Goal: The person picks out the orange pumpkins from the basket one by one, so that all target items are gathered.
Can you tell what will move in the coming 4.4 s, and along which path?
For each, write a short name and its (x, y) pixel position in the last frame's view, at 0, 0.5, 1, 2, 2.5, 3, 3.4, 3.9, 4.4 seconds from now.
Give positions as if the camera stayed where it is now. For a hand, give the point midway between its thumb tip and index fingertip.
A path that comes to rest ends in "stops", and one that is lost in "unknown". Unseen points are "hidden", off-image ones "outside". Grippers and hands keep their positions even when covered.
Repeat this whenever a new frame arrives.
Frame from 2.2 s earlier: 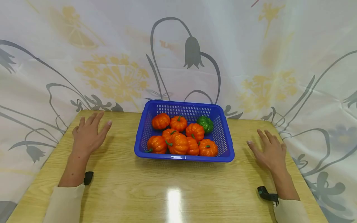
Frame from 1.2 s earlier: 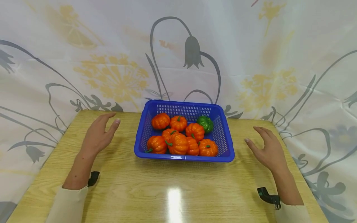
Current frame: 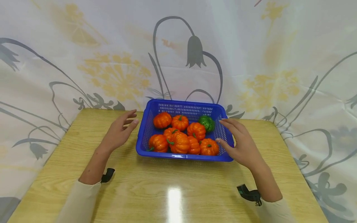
small orange pumpkin: (180, 143) (180, 143) (180, 143) (178, 143) (177, 143) (177, 143) (180, 140) (185, 136) (198, 127)
left hand: (140, 115) (148, 114) stops
right hand: (220, 132) (204, 133) (192, 134) (176, 142) (176, 143) (178, 143) (181, 139) (187, 135) (199, 126)

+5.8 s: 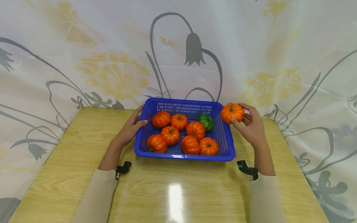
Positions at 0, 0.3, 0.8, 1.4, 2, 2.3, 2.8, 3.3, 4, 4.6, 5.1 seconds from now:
small orange pumpkin: (232, 113) (238, 114) (239, 119) (236, 121) stops
right hand: (237, 112) (242, 112) (244, 118) (241, 121) (243, 120) (245, 116) (239, 113) (223, 123) (207, 142) (203, 147) (204, 148)

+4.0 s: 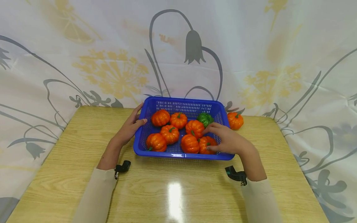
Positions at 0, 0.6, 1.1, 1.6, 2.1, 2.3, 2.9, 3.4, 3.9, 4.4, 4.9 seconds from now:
small orange pumpkin: (208, 145) (206, 145) (205, 145) (206, 144) (208, 142) (211, 138) (220, 129) (228, 122) (238, 119) (248, 115) (252, 116)
right hand: (207, 141) (203, 146) (203, 147) (204, 145) (206, 142) (209, 139) (217, 131) (227, 122) (237, 119) (249, 113) (254, 113)

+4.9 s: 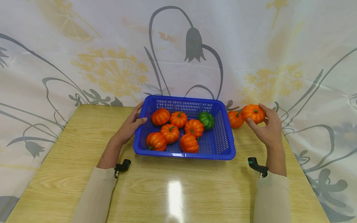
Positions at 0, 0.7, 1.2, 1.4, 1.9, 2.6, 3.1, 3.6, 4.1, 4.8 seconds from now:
right hand: (255, 112) (260, 117) (259, 119) (258, 119) (257, 120) (260, 116) (256, 109) (244, 107) (232, 110) (210, 123)

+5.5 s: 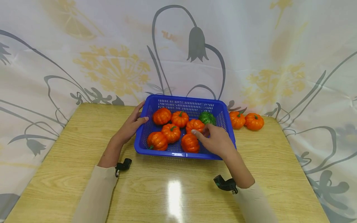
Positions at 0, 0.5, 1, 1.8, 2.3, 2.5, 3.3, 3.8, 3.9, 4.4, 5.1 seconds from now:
small orange pumpkin: (190, 143) (190, 143) (190, 143) (189, 144) (191, 144) (192, 143) (206, 136) (217, 127) (219, 125) (230, 116) (246, 110)
right hand: (200, 133) (198, 141) (198, 142) (194, 144) (195, 143) (197, 141) (209, 136) (220, 127) (223, 125) (232, 117) (249, 110)

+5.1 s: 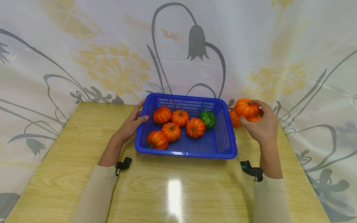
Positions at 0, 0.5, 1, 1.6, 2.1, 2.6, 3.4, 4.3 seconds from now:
small orange pumpkin: (247, 108) (257, 109) (263, 111) (270, 115) (275, 119) (274, 124) stops
right hand: (249, 109) (258, 108) (265, 111) (272, 115) (278, 119) (276, 124) (277, 124) (283, 122)

